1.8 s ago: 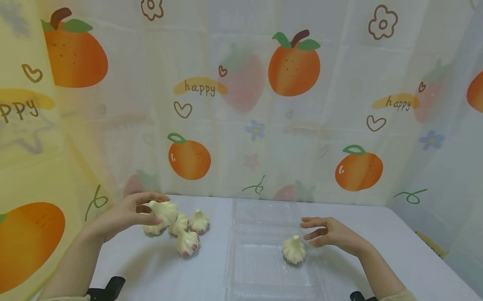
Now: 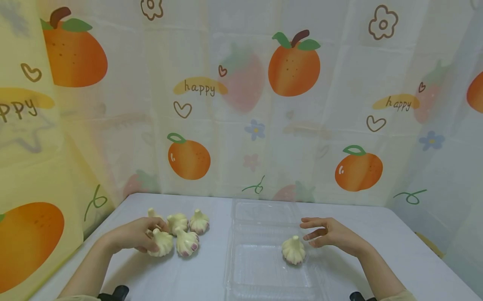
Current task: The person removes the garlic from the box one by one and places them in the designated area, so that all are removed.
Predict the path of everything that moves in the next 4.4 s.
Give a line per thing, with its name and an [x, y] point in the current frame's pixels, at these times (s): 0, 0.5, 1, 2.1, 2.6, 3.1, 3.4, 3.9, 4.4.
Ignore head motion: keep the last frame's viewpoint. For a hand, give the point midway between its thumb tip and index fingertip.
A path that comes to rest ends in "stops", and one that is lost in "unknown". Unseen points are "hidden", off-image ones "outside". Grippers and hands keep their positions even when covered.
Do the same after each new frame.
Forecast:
left hand: [161, 241] [161, 243] [161, 244] [158, 244] [158, 238] [168, 225] [181, 216] [209, 220] [236, 222]

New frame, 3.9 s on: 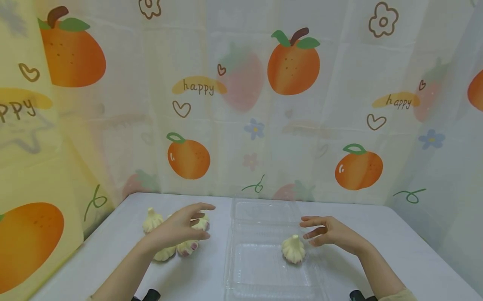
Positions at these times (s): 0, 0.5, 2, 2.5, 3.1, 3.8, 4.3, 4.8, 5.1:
white garlic bulb: [294, 249] [294, 249] [294, 249] [294, 249] [295, 251] [295, 253] [296, 257] [298, 260] [298, 256]
left hand: [209, 220] [236, 222] [292, 232] [293, 240] [294, 246] [291, 249] [293, 252] [296, 256] [295, 251]

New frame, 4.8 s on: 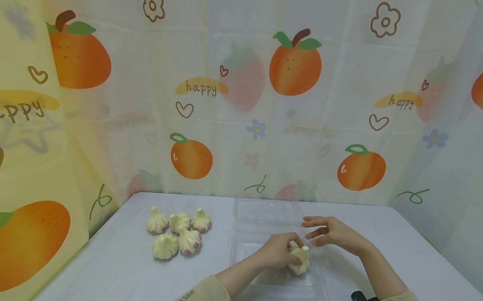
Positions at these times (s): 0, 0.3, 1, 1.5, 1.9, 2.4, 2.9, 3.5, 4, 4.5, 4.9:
white garlic bulb: [300, 260] [299, 255] [291, 239] [277, 227] [263, 222] [239, 215] [218, 210] [193, 198] [167, 199] [148, 207] [140, 221]
left hand: [297, 255] [297, 251] [289, 234] [275, 222] [261, 215] [236, 209] [215, 204] [189, 191] [162, 194] [144, 203] [135, 214]

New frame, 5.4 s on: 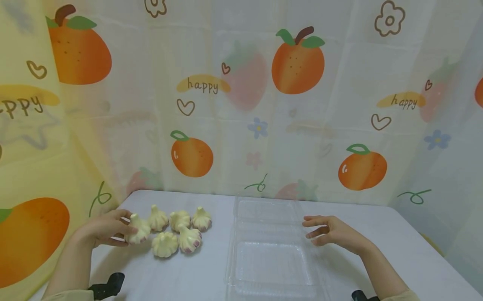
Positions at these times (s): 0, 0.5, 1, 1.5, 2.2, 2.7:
white garlic bulb: [137, 230] [138, 237] [143, 242] stops
left hand: [134, 223] [135, 230] [132, 232] [130, 233] [129, 224] unknown

